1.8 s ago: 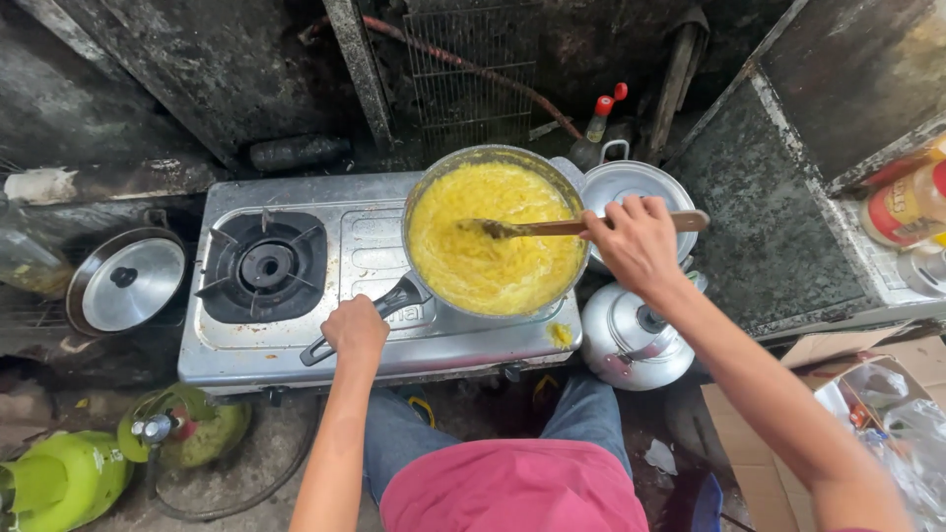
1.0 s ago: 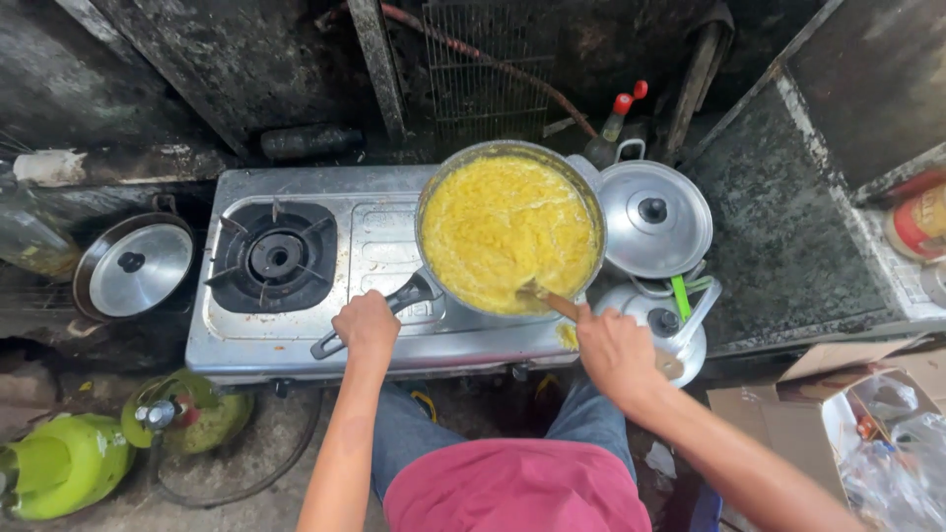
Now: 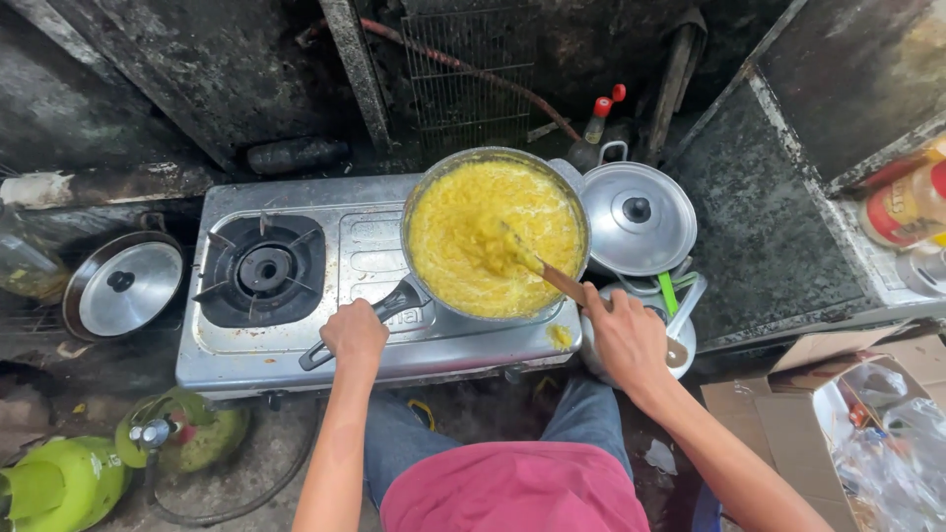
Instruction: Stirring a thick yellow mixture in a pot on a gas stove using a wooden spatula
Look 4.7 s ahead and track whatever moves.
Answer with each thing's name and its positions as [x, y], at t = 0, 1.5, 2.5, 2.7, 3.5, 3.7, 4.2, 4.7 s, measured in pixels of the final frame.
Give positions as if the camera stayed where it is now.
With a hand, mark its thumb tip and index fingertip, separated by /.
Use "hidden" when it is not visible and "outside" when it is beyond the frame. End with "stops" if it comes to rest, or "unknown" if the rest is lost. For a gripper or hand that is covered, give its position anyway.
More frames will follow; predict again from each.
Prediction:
wooden spatula: [579, 294] [577, 280] [611, 279] [569, 288] [560, 271] [582, 268] [617, 301] [529, 283]
right hand: [586, 307]/[589, 286] [609, 298]/[591, 282] [605, 288]/[606, 283] [569, 303]/[567, 287] [581, 275]/[575, 288] [605, 275]/[592, 281] [630, 313]/[628, 311] [517, 287]/[516, 282]

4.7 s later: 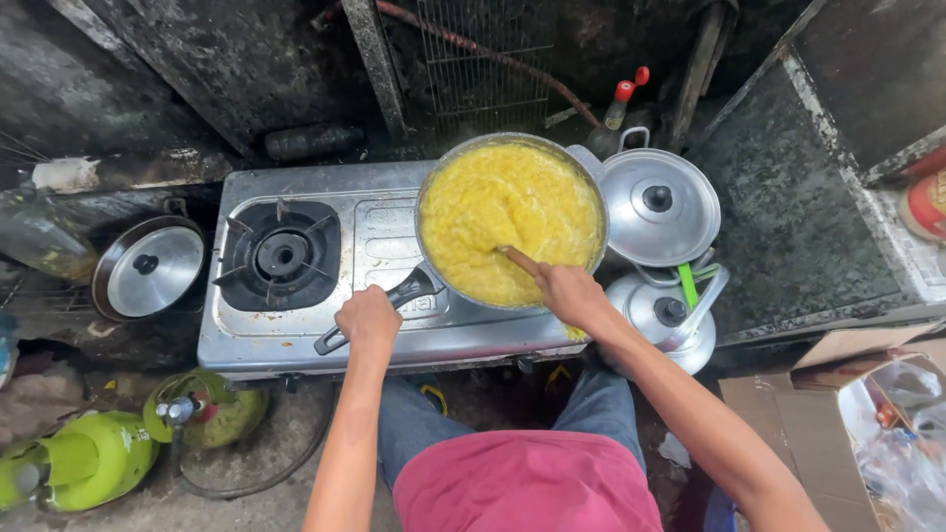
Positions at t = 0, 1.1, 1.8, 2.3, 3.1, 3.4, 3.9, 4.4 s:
wooden spatula: [544, 275] [601, 275] [585, 285] [531, 264] [643, 251] [666, 265] [615, 205] [599, 230]
right hand: [531, 278]/[531, 274] [649, 310]/[632, 303] [579, 297]/[580, 303] [551, 278]/[543, 269] [681, 272]/[671, 266] [674, 271]/[672, 273] [623, 209]/[609, 200] [634, 241]/[613, 229]

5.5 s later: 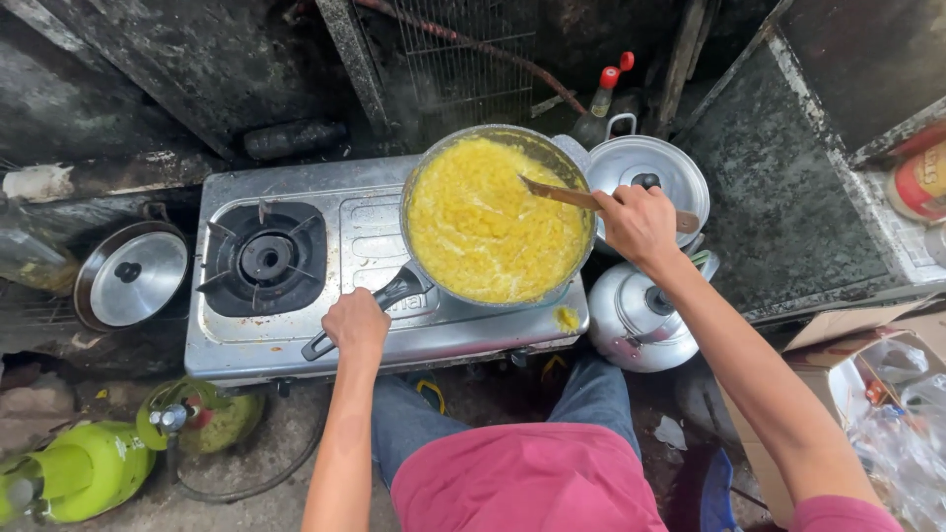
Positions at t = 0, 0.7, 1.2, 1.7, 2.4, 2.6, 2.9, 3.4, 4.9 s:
wooden spatula: [599, 202] [627, 242] [609, 227] [588, 234] [622, 248] [601, 251] [600, 271] [655, 248] [655, 188]
right hand: [604, 206]/[598, 197] [673, 269]/[671, 265] [618, 235]/[635, 248] [611, 239]/[619, 245] [641, 262]/[648, 269] [612, 259]/[611, 266] [612, 283]/[614, 284] [686, 269]/[691, 269] [677, 197]/[688, 210]

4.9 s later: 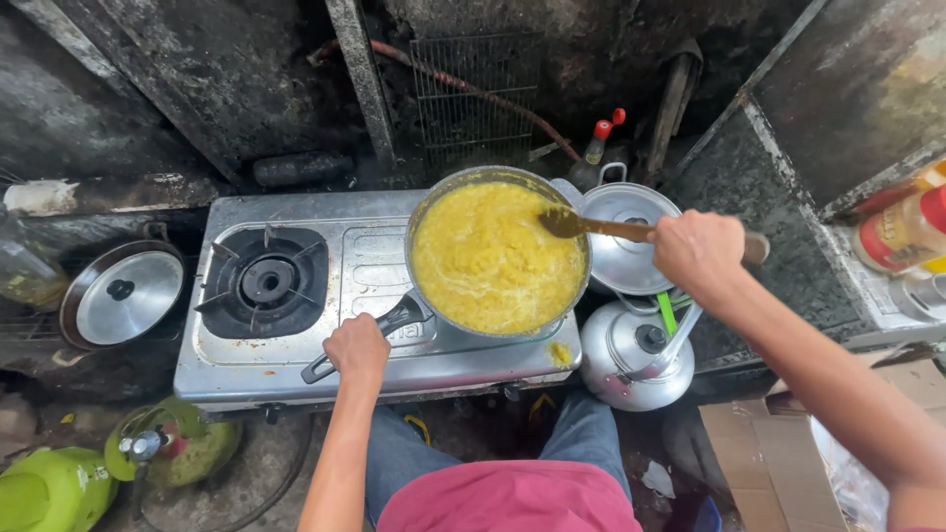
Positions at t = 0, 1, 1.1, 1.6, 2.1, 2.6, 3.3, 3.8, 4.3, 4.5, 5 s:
wooden spatula: [643, 233] [576, 244] [578, 249] [657, 221] [646, 241] [589, 302] [582, 293] [637, 253] [643, 245] [623, 287] [563, 309]
right hand: [663, 242]/[673, 255] [584, 243]/[594, 238] [591, 248]/[600, 243] [677, 219]/[693, 223] [654, 243]/[680, 240] [574, 310]/[598, 309] [604, 289]/[615, 321] [651, 258]/[677, 255] [638, 254]/[675, 245] [619, 301]/[643, 294] [567, 310]/[587, 329]

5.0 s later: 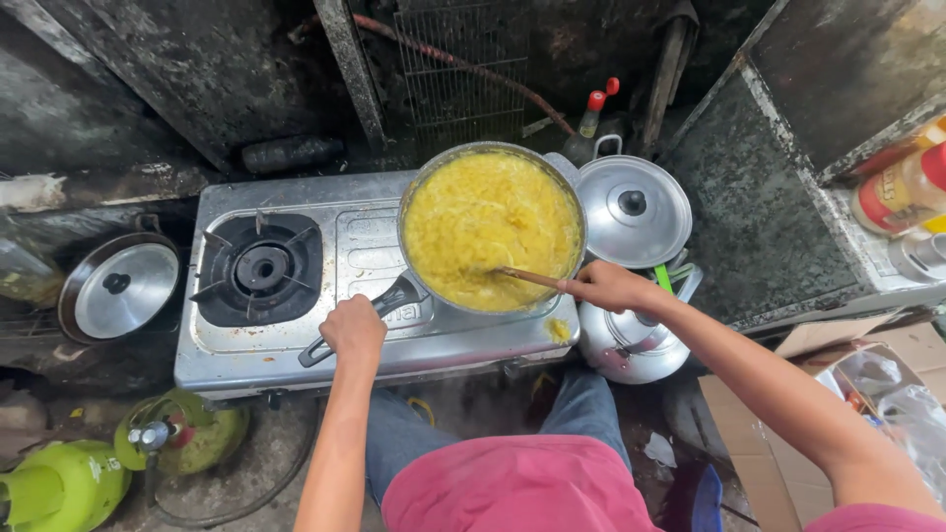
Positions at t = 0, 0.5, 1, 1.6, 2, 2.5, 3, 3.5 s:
wooden spatula: [559, 284] [572, 278] [655, 228] [565, 291] [547, 275] [558, 253] [633, 263] [614, 275]
right hand: [563, 284]/[584, 303] [592, 279]/[590, 313] [666, 239]/[692, 239] [547, 297]/[571, 300] [559, 278]/[567, 288] [573, 252]/[570, 280] [651, 273]/[665, 277] [613, 284]/[631, 282]

